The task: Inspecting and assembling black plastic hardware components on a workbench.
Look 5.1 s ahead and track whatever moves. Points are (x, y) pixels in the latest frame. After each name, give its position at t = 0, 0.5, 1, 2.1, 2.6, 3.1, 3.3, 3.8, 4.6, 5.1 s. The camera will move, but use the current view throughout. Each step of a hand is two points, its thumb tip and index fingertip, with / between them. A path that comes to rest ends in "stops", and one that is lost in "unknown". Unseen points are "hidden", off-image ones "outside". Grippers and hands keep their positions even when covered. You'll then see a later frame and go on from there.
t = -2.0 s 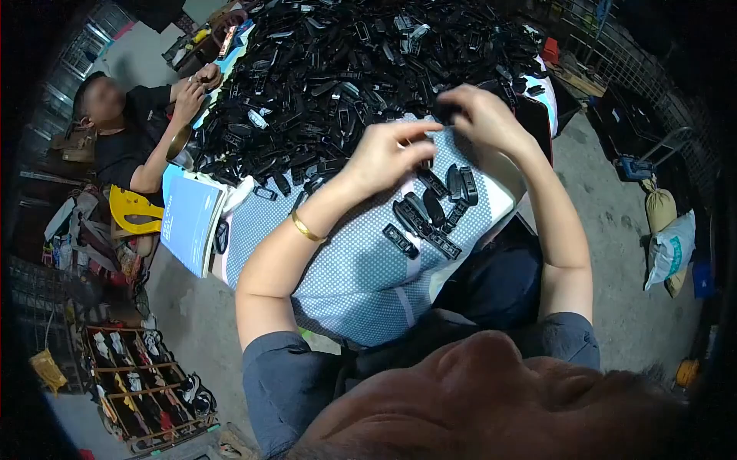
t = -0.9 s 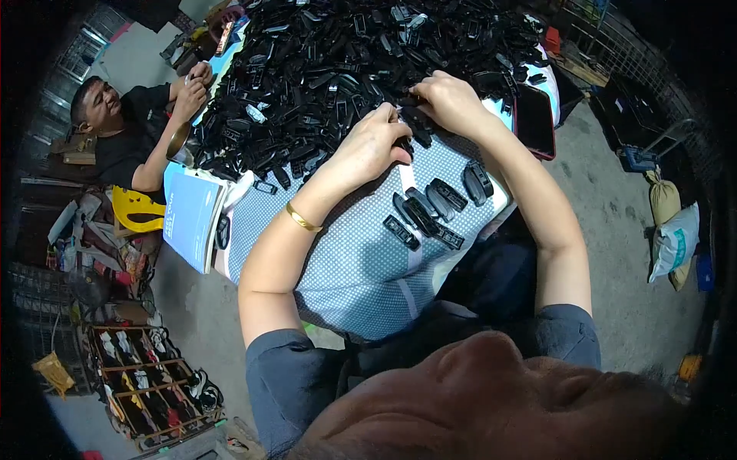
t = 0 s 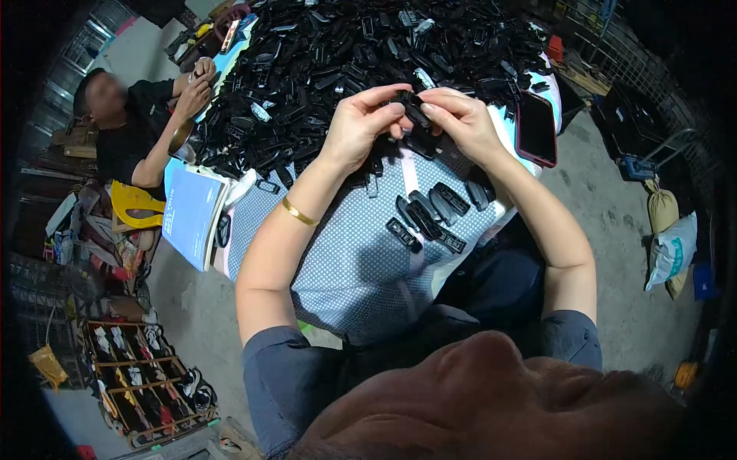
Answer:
black plastic shell: (412, 109) (416, 110) hidden (473, 227) stops
black plastic shell: hidden hidden hidden (404, 118) (395, 101) (405, 106) (408, 110) (420, 118) (486, 183) (486, 183)
left hand: (399, 107)/(407, 87) (400, 102)/(406, 85) (431, 168)/(437, 148) (394, 92)/(406, 103) (398, 111)/(401, 87) (405, 115)/(406, 95) (411, 120)/(410, 98) (408, 112)/(419, 98) (548, 409)/(564, 382) (495, 421)/(535, 409)
right hand: (425, 109)/(416, 102) (408, 127)/(413, 118) (425, 158)/(428, 141) (427, 122)/(416, 107) (419, 100)/(408, 97) (425, 110)/(413, 107) (428, 115)/(420, 110) (418, 135)/(424, 121) (459, 127)/(458, 116) (460, 113)/(461, 107)

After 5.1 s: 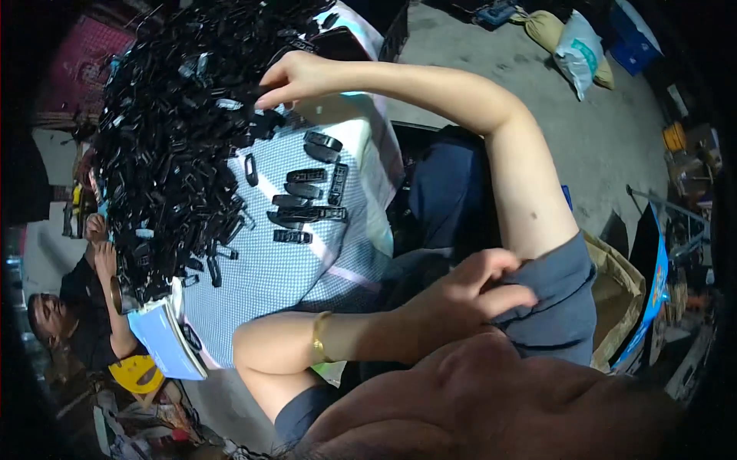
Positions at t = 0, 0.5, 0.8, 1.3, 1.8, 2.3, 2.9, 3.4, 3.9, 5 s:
black plastic shell: (299, 214) (299, 214) (299, 214) (299, 214) (299, 214) (299, 214) (337, 241) hidden hidden hidden
black ribbed plastic shell: (332, 213) (332, 213) (332, 213) (332, 213) (332, 213) (332, 213) (355, 248) hidden hidden hidden
black plastic shell: (337, 184) (337, 184) (337, 184) (337, 184) (337, 184) (337, 184) (347, 209) hidden hidden hidden
left hand: (490, 333)/(520, 295) (444, 100)/(462, 55) (512, 232)/(531, 176) (416, 216)/(414, 207) (390, 225)/(397, 205) (231, 219)/(211, 202) (270, 192)/(231, 162) (230, 121)/(207, 103) (285, 135)/(277, 119) (234, 172)/(232, 148)
right hand: (255, 112)/(261, 103) (223, 129)/(232, 121) (252, 112)/(258, 100) (221, 81)/(223, 63) (268, 98)/(261, 84) (300, 204)/(270, 194) (354, 224)/(323, 227) (270, 155)/(271, 134) (318, 120)/(306, 114) (252, 154)/(236, 141)

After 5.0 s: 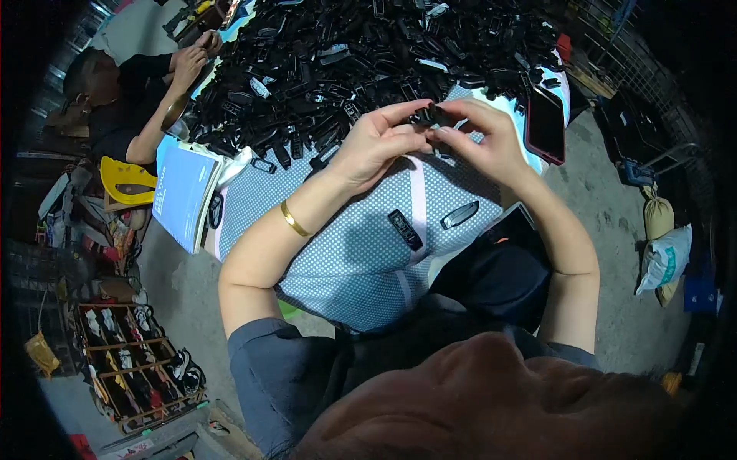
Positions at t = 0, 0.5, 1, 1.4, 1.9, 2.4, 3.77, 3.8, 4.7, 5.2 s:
black plastic shell: (428, 117) (427, 123) (426, 127) (434, 142) (463, 187) stops
black plastic shell: hidden hidden hidden hidden (425, 142) (428, 122) (439, 182) stops
left hand: (418, 128)/(428, 107) (419, 133)/(424, 113) (412, 123)/(425, 107) (421, 133)/(430, 121) (418, 149)/(418, 125) (424, 134)/(423, 109) (437, 164)/(438, 151) (435, 155)/(435, 143) (429, 127)/(426, 108) (426, 122)/(418, 87)
right hand: (444, 131)/(440, 106) (435, 141)/(435, 120) (422, 147)/(423, 126) (440, 149)/(434, 129) (455, 133)/(444, 119) (438, 126)/(436, 120) (455, 136)/(447, 122) (457, 140)/(449, 127) (444, 126)/(438, 106) (443, 129)/(440, 95)

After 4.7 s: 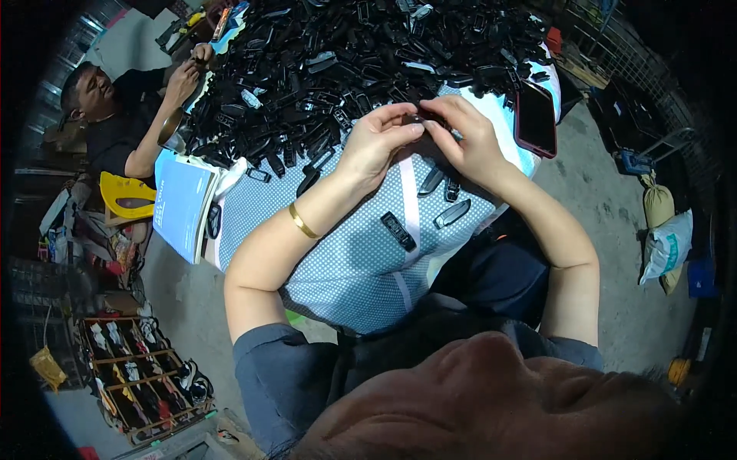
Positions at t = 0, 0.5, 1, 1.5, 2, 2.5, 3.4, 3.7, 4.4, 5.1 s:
black plastic shell: (419, 117) (416, 105) (418, 121) (425, 128) (462, 185) stops
black plastic shell: hidden hidden hidden hidden hidden hidden (428, 105) (431, 108) (427, 171) (427, 171)
left hand: (417, 127)/(414, 109) (414, 123)/(405, 89) (414, 122)/(413, 86) (411, 126)/(426, 114) (408, 125)/(415, 110) (418, 110)/(425, 98) (419, 104)/(420, 82) (420, 103)/(433, 89) (364, 142)/(356, 126) (384, 109)/(385, 97)
right hand: (433, 126)/(425, 106) (432, 129)/(427, 95) (422, 138)/(419, 118) (427, 148)/(425, 126) (460, 136)/(449, 117) (459, 122)/(452, 96) (430, 122)/(435, 91) (427, 129)/(425, 115) (445, 114)/(441, 97) (436, 97)/(426, 86)

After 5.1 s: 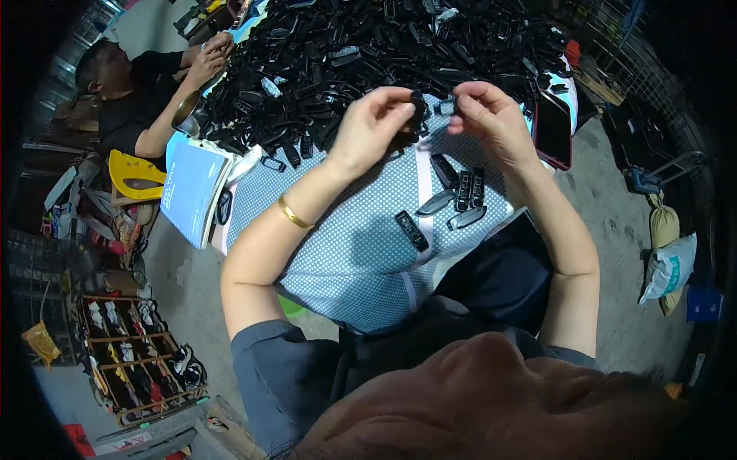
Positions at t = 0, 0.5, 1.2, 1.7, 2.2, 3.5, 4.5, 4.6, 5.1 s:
black plastic shell: (417, 112) (425, 115) (421, 123) (436, 191) stops
left hand: (405, 109)/(406, 96) (412, 115)/(417, 98) (411, 118)/(422, 104) (437, 172)/(430, 157) (378, 123)/(372, 109) (392, 160)/(398, 136) (397, 118)/(401, 96) (398, 117)/(401, 96) (390, 109)/(403, 95)
right hand: (457, 101)/(448, 89) (443, 108)/(434, 106) (420, 143)/(422, 130) (425, 134)/(430, 122) (438, 128)/(439, 116) (427, 136)/(422, 117) (419, 126)/(417, 100) (418, 126)/(417, 101) (401, 139)/(405, 120)

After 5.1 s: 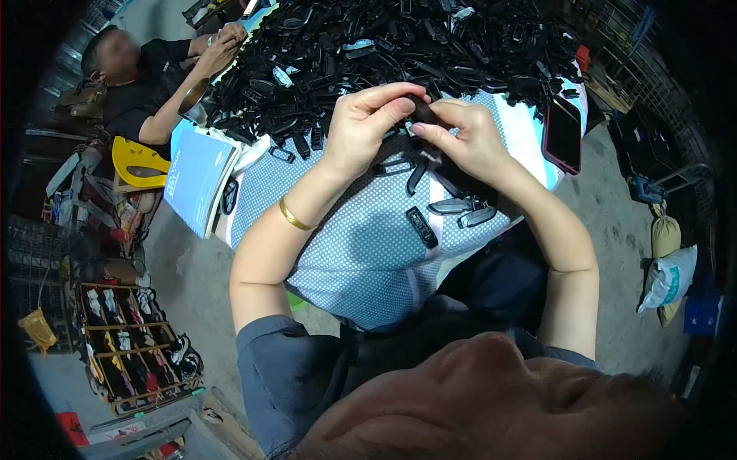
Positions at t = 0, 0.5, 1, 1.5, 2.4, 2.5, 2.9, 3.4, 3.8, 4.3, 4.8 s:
black plastic shell: (423, 110) (440, 143) (453, 171) (453, 171) (453, 171) (453, 171) hidden hidden hidden hidden hidden
black plastic shell: hidden hidden hidden (424, 102) (423, 102) (423, 108) (425, 118) (435, 171) (440, 206) stops
black plastic shell: hidden hidden hidden hidden hidden hidden hidden hidden hidden (408, 104) (426, 109)
left hand: (407, 103)/(420, 91) (416, 187)/(414, 170) (389, 114)/(401, 100) (417, 109)/(422, 89) (415, 104)/(419, 81) (412, 98)/(420, 78) (416, 108)/(430, 99) (445, 174)/(451, 155) (407, 113)/(412, 105) (394, 81)/(412, 83) (418, 107)/(421, 87)
right hand: (416, 134)/(419, 116) (433, 163)/(430, 149) (455, 102)/(464, 95) (445, 102)/(437, 88) (425, 118)/(426, 108) (419, 130)/(420, 122) (417, 135)/(429, 127) (435, 148)/(429, 127) (455, 152)/(441, 136) (447, 105)/(436, 93) (440, 109)/(433, 101)

